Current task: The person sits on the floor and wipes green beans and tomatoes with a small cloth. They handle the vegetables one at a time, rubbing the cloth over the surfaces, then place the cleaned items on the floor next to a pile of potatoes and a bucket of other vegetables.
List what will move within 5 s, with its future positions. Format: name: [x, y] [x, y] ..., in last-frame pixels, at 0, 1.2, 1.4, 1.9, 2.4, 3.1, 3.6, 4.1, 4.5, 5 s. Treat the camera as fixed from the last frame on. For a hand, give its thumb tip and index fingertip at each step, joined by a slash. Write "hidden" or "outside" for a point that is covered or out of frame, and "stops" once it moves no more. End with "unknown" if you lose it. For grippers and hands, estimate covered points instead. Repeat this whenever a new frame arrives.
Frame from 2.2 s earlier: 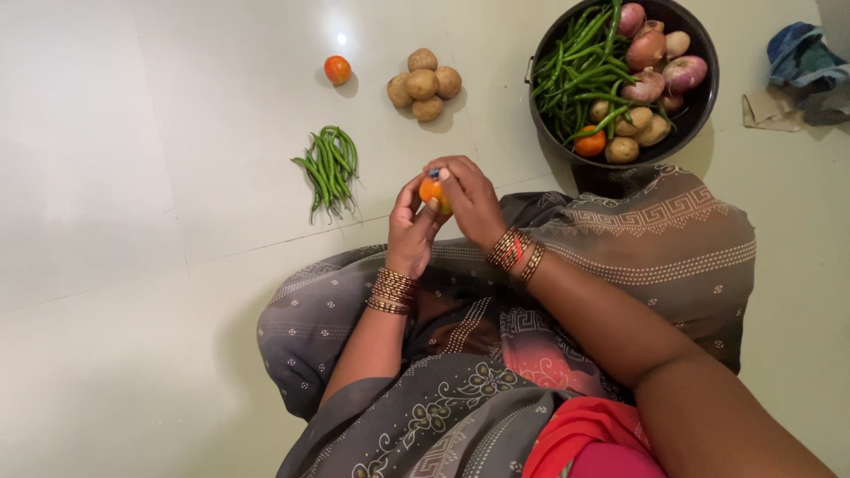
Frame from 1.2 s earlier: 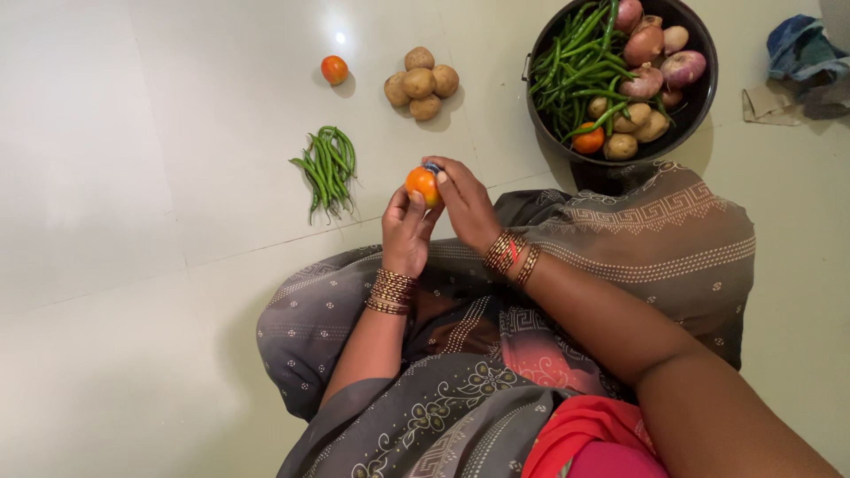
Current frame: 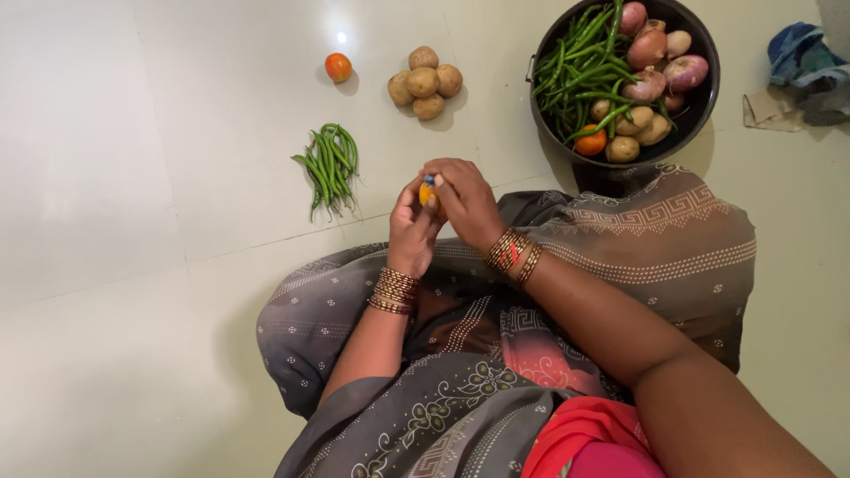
left hand: [431, 196]/[431, 173] [409, 190]/[419, 175] [417, 191]/[420, 172] [421, 193]/[427, 180] [434, 195]/[436, 182] [426, 193]/[433, 179] stops

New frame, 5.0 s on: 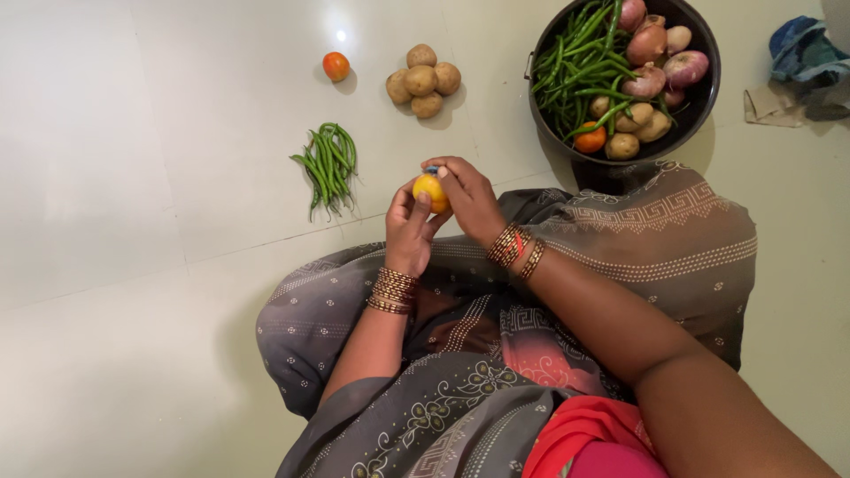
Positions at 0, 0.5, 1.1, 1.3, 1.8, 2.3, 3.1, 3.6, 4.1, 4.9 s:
red and yellow-orange tomato: [432, 193] [431, 196] [421, 194] [427, 206] [427, 203] [428, 201] [430, 203] [419, 207] [412, 206] [410, 188]
small blue-grey cloth: [432, 170] [428, 177] [418, 185] [420, 185] [410, 196] [426, 173] [425, 177] [413, 191] [410, 192] [416, 178]
left hand: [422, 192]/[427, 179] [425, 192]/[430, 177] [398, 190]/[423, 182] [408, 194]/[430, 186] [391, 190]/[423, 180] [402, 190]/[436, 194] [404, 186]/[438, 193] [397, 190]/[426, 182] [387, 187]/[412, 179] [404, 187]/[413, 170]
right hand: [443, 171]/[429, 166] [438, 179]/[426, 170] [427, 198]/[413, 171] [429, 192]/[414, 173] [422, 213]/[405, 180] [434, 179]/[422, 165] [435, 183]/[422, 171] [424, 204]/[411, 178] [423, 215]/[408, 180] [424, 203]/[411, 174]

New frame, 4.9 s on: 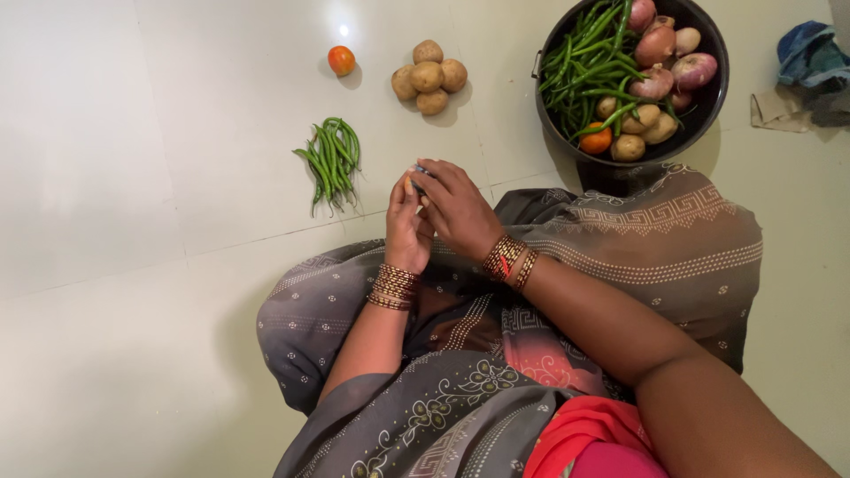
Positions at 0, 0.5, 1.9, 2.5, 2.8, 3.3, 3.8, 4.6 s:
red and yellow-orange tomato: [413, 186] [440, 196] [434, 200] [426, 192] [439, 200] [423, 192] [415, 189] [413, 190]
small blue-grey cloth: [420, 175] [436, 167] [431, 175] [428, 179] [434, 176] [426, 176] [421, 182] [420, 181]
left hand: [407, 185]/[416, 168] [431, 190]/[436, 175] [428, 193]/[427, 187] [424, 188]/[433, 185] [430, 191]/[434, 184] [423, 189]/[432, 179] [409, 185]/[421, 179] [410, 186]/[418, 174]
right hand: [426, 201]/[414, 171] [448, 169]/[436, 161] [440, 178]/[427, 169] [435, 185]/[424, 171] [444, 173]/[432, 172] [433, 183]/[423, 167] [427, 193]/[417, 168] [428, 197]/[414, 171]

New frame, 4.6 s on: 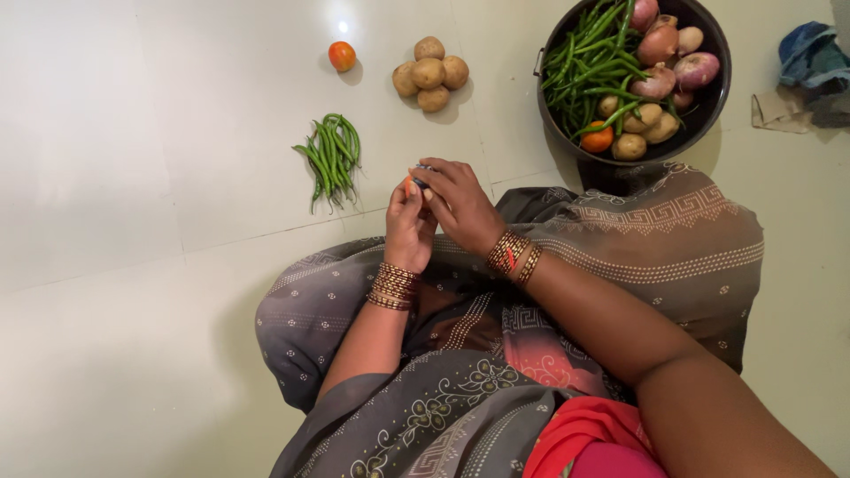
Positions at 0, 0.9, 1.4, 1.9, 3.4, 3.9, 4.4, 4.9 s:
red and yellow-orange tomato: [414, 189] [416, 188] [428, 195] [434, 196] [429, 190] [415, 192] [432, 201] [409, 185]
small blue-grey cloth: [421, 179] [423, 180] [430, 174] [434, 171] [431, 174] [418, 178] [433, 177] [457, 155]
left hand: [412, 184]/[420, 173] [412, 186]/[418, 170] [423, 187]/[428, 181] [432, 190]/[432, 182] [428, 188]/[429, 173] [402, 184]/[413, 173] [411, 186]/[440, 191] [423, 181]/[414, 177]
right hand: [429, 195]/[415, 170] [430, 194]/[418, 166] [441, 180]/[428, 164] [443, 176]/[431, 163] [440, 183]/[425, 165] [429, 199]/[414, 168] [447, 176]/[431, 177] [459, 168]/[458, 143]

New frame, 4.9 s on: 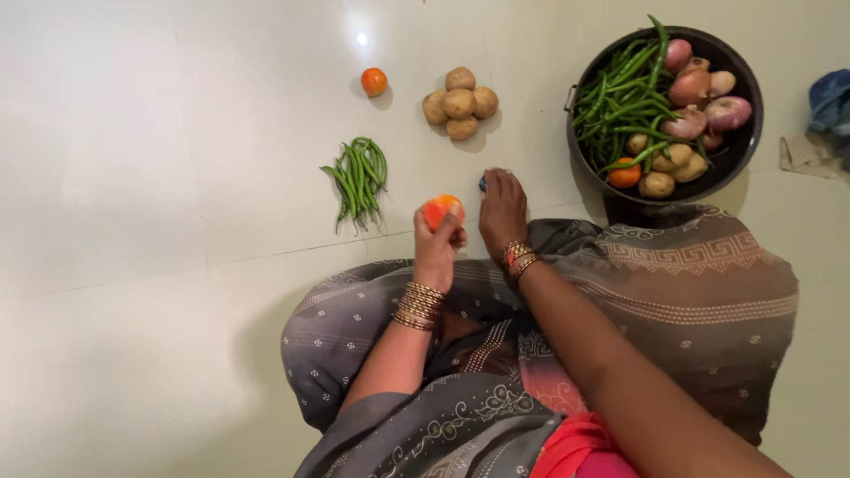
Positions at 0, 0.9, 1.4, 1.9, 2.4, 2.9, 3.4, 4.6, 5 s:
red and yellow-orange tomato: [442, 212] [362, 127] [342, 77] [345, 79] [351, 70] [374, 96] stops
left hand: [453, 208]/[443, 203] [374, 150]/[335, 141] [348, 108]/[313, 100] [347, 112]/[299, 97] [348, 106]/[320, 110] [355, 116]/[323, 122] [379, 156]/[364, 156] [536, 303]/[545, 284] [515, 299]/[506, 286]
right hand: [485, 196]/[485, 172] [471, 202]/[468, 170] [475, 200]/[471, 168] [476, 203]/[472, 170] [476, 201]/[472, 169] [476, 201]/[472, 169] [476, 198]/[468, 176] [633, 125]/[644, 98] [655, 108]/[650, 103]

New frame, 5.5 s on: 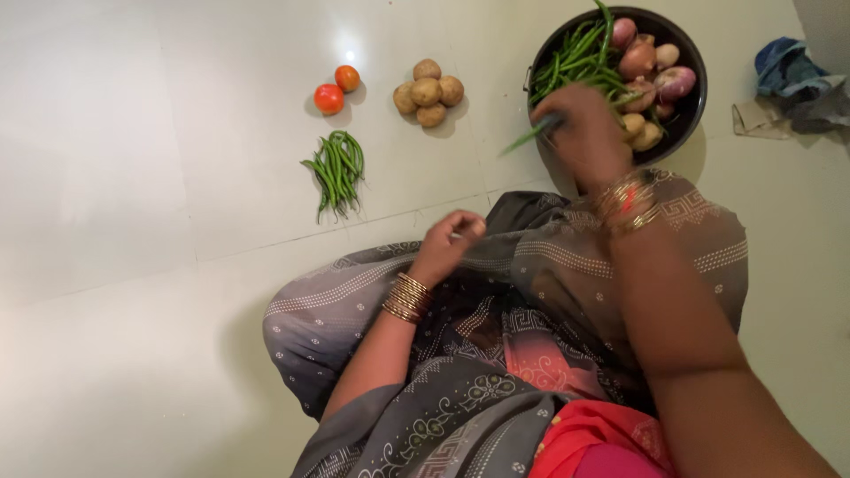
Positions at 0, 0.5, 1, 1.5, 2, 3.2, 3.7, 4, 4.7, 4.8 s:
small blue-grey cloth: [550, 123] [476, 179] [464, 168] [443, 189] [446, 192] [449, 186] [437, 199] [464, 175] [477, 166] [479, 167]
long green chili pepper: [526, 137] [455, 191] [453, 192] [446, 177] [452, 175] [456, 176] [444, 178] [463, 196] [471, 198] [472, 198]
left hand: [481, 228]/[482, 225] [433, 212]/[446, 217] [445, 213]/[462, 226] [449, 218]/[458, 232] [453, 225]/[461, 220] [451, 217]/[453, 226] [447, 222]/[444, 224] [469, 228]/[456, 229] [469, 230]/[464, 226] [473, 230]/[466, 224]
right hand: [554, 129]/[542, 122] [482, 179]/[468, 167] [464, 162]/[455, 159] [446, 185]/[441, 191] [448, 180]/[439, 178] [448, 181]/[442, 183] [436, 195]/[433, 204] [468, 164]/[455, 179] [480, 154]/[466, 169] [484, 151]/[470, 167]

